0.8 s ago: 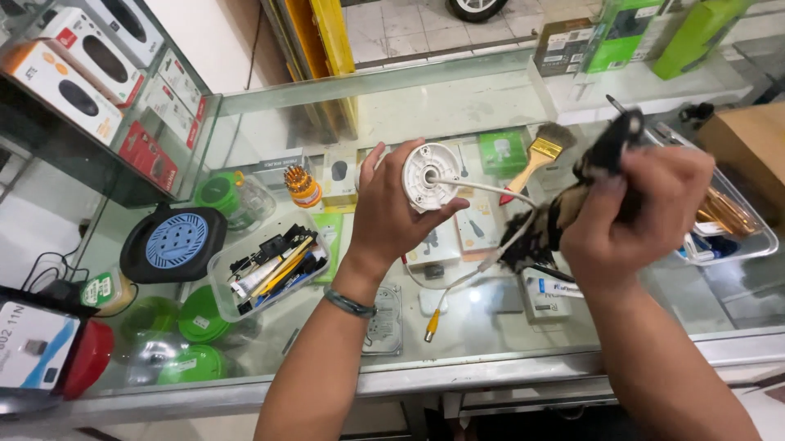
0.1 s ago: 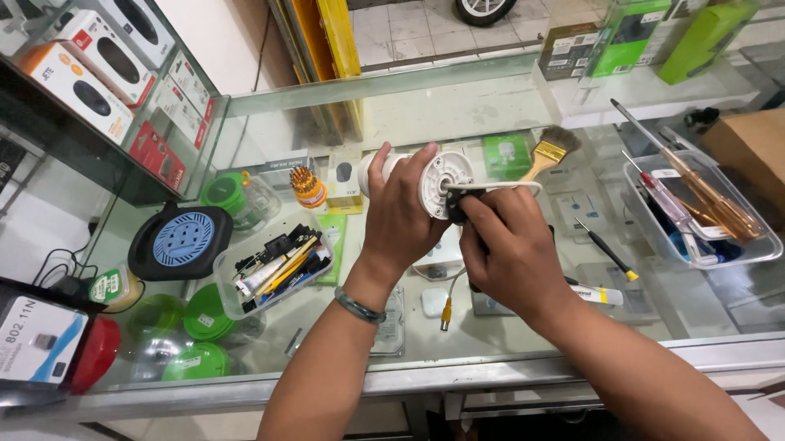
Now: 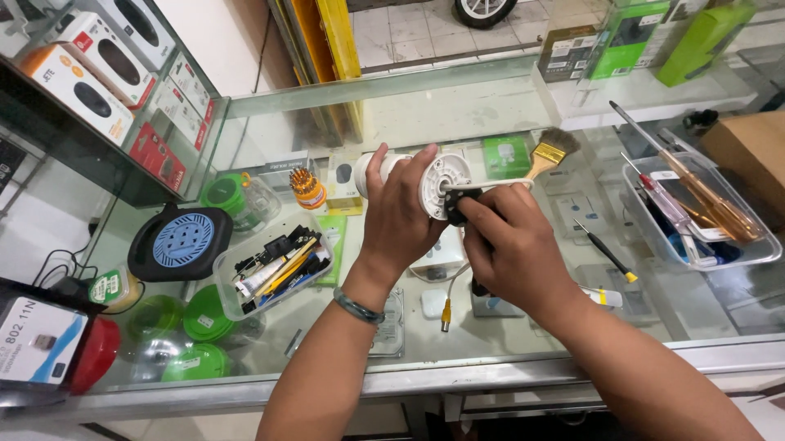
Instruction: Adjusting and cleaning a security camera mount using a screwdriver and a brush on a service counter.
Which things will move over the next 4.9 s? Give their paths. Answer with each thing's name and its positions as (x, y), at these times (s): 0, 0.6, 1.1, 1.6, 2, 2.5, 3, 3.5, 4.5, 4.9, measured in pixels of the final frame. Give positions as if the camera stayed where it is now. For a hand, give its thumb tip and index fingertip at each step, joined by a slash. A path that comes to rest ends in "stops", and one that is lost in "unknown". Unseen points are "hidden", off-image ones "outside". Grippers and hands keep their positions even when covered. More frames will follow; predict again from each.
white security camera with round mount and cable: (434, 184) (440, 184) (442, 181) (444, 182) (439, 178) (442, 179) (440, 177) (450, 184) (430, 184) (446, 187)
black cloth with beige spots: (465, 211) (467, 222) (476, 223) (475, 227) (483, 227) (485, 231) (468, 235) (472, 245) (464, 242) (568, 185)
left hand: (472, 206)/(434, 145) (472, 207)/(439, 146) (459, 206)/(438, 150) (466, 206)/(436, 149) (468, 204)/(428, 143) (472, 207)/(434, 146) (458, 203)/(442, 145) (469, 201)/(451, 153) (462, 195)/(457, 153) (452, 204)/(449, 156)
right hand: (475, 216)/(459, 207) (472, 217)/(456, 202) (456, 221)/(461, 206) (462, 222)/(463, 212) (480, 203)/(472, 198) (480, 211)/(475, 202) (470, 217)/(453, 204) (465, 219)/(466, 210) (476, 216)/(459, 215) (620, 148)/(627, 145)

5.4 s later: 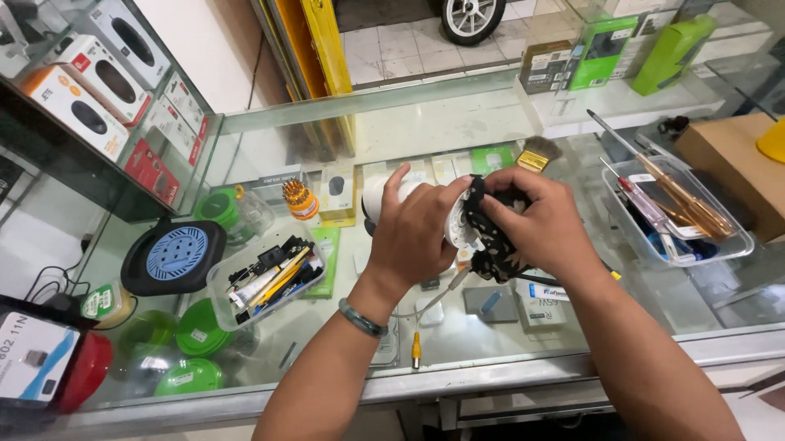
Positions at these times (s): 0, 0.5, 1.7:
left hand: (455, 221)/(467, 179) (449, 221)/(475, 186) (439, 231)/(473, 190)
right hand: (484, 199)/(485, 184) (478, 207)/(474, 199) (485, 205)/(479, 204)

